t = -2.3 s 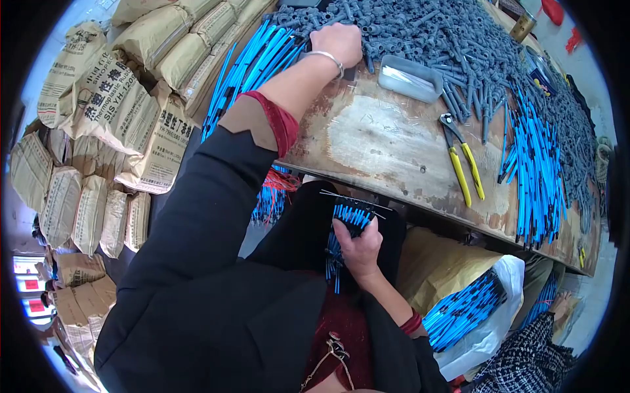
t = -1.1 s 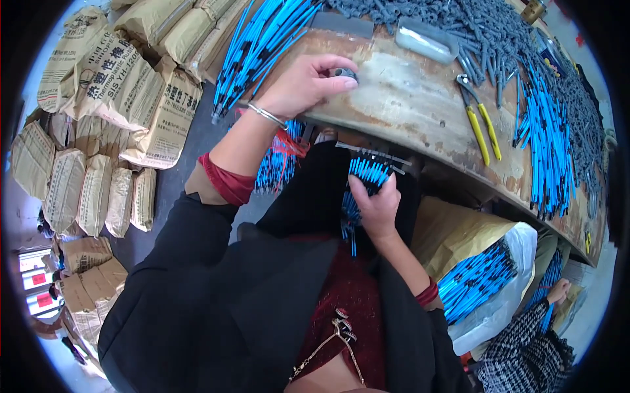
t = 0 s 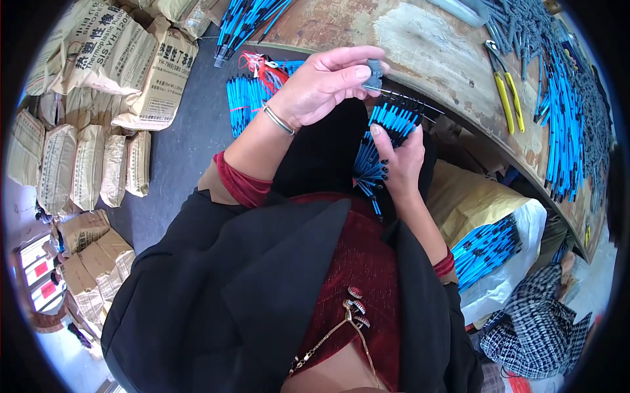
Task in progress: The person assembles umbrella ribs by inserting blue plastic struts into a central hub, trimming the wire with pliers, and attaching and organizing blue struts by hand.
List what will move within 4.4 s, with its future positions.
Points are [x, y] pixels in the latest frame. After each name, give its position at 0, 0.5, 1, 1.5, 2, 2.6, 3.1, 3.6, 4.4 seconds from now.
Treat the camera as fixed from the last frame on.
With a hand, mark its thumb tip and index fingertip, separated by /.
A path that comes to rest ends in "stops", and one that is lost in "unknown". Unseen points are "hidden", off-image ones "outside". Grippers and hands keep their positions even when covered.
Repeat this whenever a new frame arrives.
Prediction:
bundle of blue umbrella ribs: [382, 140] [379, 138] [381, 140] [381, 137] [378, 137] [374, 131] [374, 132] [370, 136] [368, 149]
gray plastic notched hub: [373, 76] [376, 79] [383, 76] [380, 77] [383, 83] [375, 78] [377, 76] [376, 82] [371, 103]
left hand: [363, 72]/[381, 53] [364, 76]/[380, 58] [384, 102]/[387, 65] [383, 100]/[381, 66] [381, 100]/[383, 68] [373, 101]/[376, 68] [377, 93]/[376, 65] [370, 98]/[378, 72] [360, 119]/[383, 89]
right hand: [374, 127]/[391, 119] [370, 128]/[388, 120] [374, 124]/[392, 115] [371, 124]/[391, 116] [376, 125]/[391, 118] [373, 117]/[391, 112] [380, 116]/[390, 112] [377, 119]/[384, 112] [374, 127]/[372, 119]

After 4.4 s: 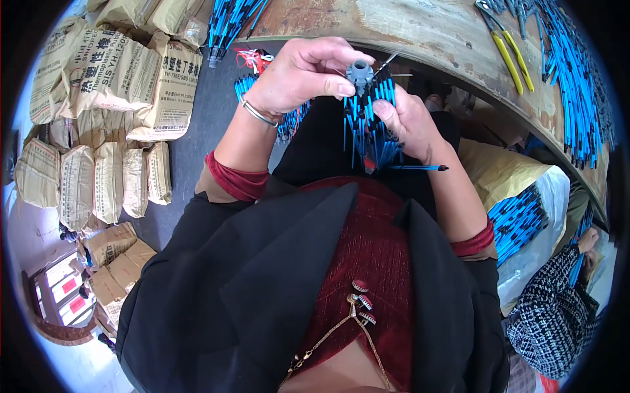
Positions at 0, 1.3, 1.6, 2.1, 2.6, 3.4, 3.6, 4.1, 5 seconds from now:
bundle of blue umbrella ribs: [368, 124] [378, 111] [370, 121] [360, 125] [358, 132] [356, 136] [356, 134] [361, 128] [368, 138]
gray plastic notched hub: [360, 75] [378, 53] [366, 61] [346, 53] [335, 60] [339, 76] [340, 75] [346, 69] [375, 78]
yellow-handled pliers: [503, 44] [503, 44] [503, 44] [503, 44] [503, 44] [503, 44] [503, 44] [503, 44] [467, 116]
left hand: [352, 92]/[371, 59] [385, 70]/[372, 47] [372, 80]/[360, 51] [364, 72]/[353, 51] [361, 71]/[355, 56] [365, 94]/[366, 75] [365, 80]/[363, 71] [371, 78]/[367, 75] [409, 113]/[398, 87]
right hand: [372, 101]/[372, 95] [385, 90]/[383, 87] [379, 92]/[389, 94] [362, 87]/[371, 91] [357, 87]/[358, 85] [360, 103]/[358, 98] [361, 109]/[362, 102] [379, 111]/[382, 103] [446, 138]/[453, 89]

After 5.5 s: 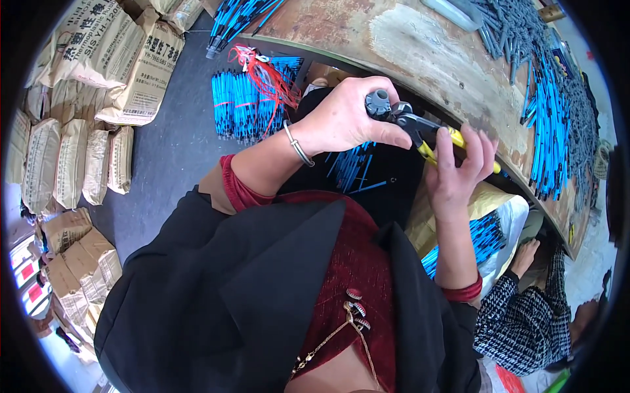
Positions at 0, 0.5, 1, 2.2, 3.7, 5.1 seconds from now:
bundle of blue umbrella ribs: [351, 162] [361, 189] [362, 179] [365, 173] [363, 164] [359, 171]
gray plastic notched hub: [378, 103] [397, 166] [393, 141] [402, 127] [384, 110] [377, 121]
yellow-handled pliers: [433, 136] [417, 217] [421, 206] [434, 170] [466, 158] [421, 166]
left hand: [403, 151]/[394, 113] [398, 203]/[417, 171] [395, 186]/[413, 160] [416, 166]/[417, 144] [405, 148]/[411, 115] [384, 170]/[396, 143]
right hand: [444, 153]/[441, 129] [430, 236]/[422, 201] [422, 251]/[405, 217] [433, 214]/[437, 163] [429, 178]/[434, 153] [421, 203]/[429, 161]

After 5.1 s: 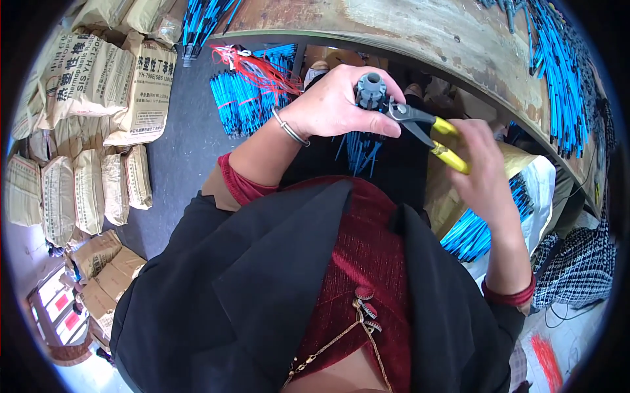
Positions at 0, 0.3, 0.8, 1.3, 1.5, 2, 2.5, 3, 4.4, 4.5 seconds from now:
bundle of blue umbrella ribs: [360, 147] [363, 155] [366, 160] [370, 157] [370, 155] [369, 156] [365, 145] [362, 137] [411, 95] [414, 98]
gray plastic notched hub: [370, 89] [382, 108] [394, 112] [394, 107] [388, 103] [382, 102] [359, 87] [359, 71] hidden hidden
yellow-handled pliers: [429, 133] [419, 181] [428, 189] [438, 159] [430, 157] [437, 157] [405, 152] [399, 140] [477, 49] [477, 49]
left hand: [388, 142]/[397, 111] [387, 157]/[403, 125] [399, 163]/[412, 134] [408, 150]/[410, 128] [408, 147]/[408, 123] [400, 152]/[405, 128] [388, 128]/[389, 103] [390, 111]/[390, 88] [248, 21]/[272, 17] [258, 23]/[282, 20]
right hand: [436, 175]/[439, 126] [426, 231]/[406, 195] [439, 246]/[409, 201] [449, 191]/[443, 148] [437, 178]/[433, 153] [451, 186]/[451, 169] [406, 177]/[403, 166] [401, 163]/[408, 149] [419, 181]/[482, 95] [420, 179]/[494, 87]

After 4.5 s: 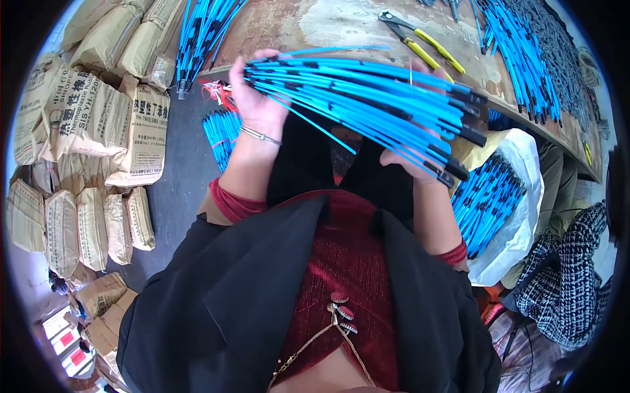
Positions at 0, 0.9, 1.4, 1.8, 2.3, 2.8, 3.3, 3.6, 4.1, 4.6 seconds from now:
bundle of blue umbrella ribs: [364, 98] [356, 142] [343, 124] [320, 126] [355, 142] [350, 131] [357, 135] [344, 140] [344, 129] [340, 138]
gray plastic runner hub: hidden hidden hidden hidden hidden hidden hidden hidden [431, 1] outside
left hand: [234, 60]/[253, 55] [311, 166]/[346, 136] [346, 135]/[347, 120] [313, 119]/[319, 113] [349, 150]/[351, 141] [343, 118]/[343, 119] [315, 96]/[330, 74] outside [415, 2]/[420, 1] outside
right hand: [380, 163]/[432, 69] [358, 157]/[359, 129] [341, 153]/[346, 100] [348, 177]/[339, 102] [350, 171]/[342, 152] [345, 146]/[354, 144] [346, 155]/[353, 137] [341, 154]/[338, 135] [344, 140]/[340, 122] [341, 150]/[339, 130]

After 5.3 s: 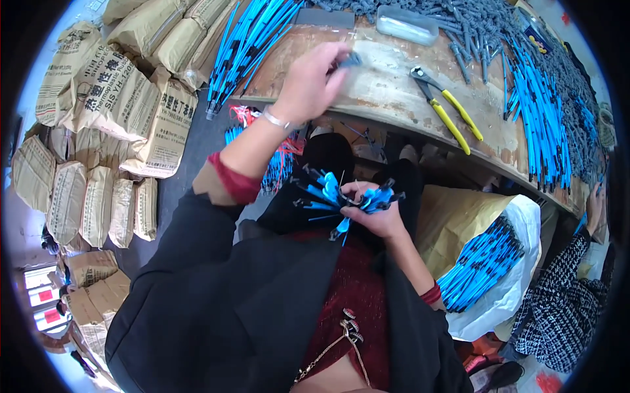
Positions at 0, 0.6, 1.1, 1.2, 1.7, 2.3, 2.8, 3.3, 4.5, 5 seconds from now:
bundle of blue umbrella ribs: [345, 198] [351, 188] [349, 191] [349, 190] [349, 188] [356, 177] [359, 191] [367, 211] [368, 208] [364, 212]
gray plastic runner hub: [348, 61] [351, 172] [348, 181] [347, 179] [349, 178] [357, 168] [356, 182] [370, 194] [371, 194] [363, 199]
left hand: [342, 70]/[344, 53] [341, 176]/[356, 160] [334, 180]/[359, 153] [333, 180]/[358, 155] [333, 181]/[355, 170] [349, 186]/[358, 164] [354, 193]/[361, 174] [365, 207]/[374, 186] [362, 197]/[378, 172] [358, 194]/[382, 160]
right hand: [343, 211]/[353, 198] [343, 207]/[358, 196] [343, 210]/[353, 192] [343, 209]/[353, 185] [344, 205]/[354, 183] [348, 193]/[359, 178] [382, 188]/[375, 183] [376, 217]/[382, 202] [369, 211]/[381, 188] [362, 215]/[351, 172]

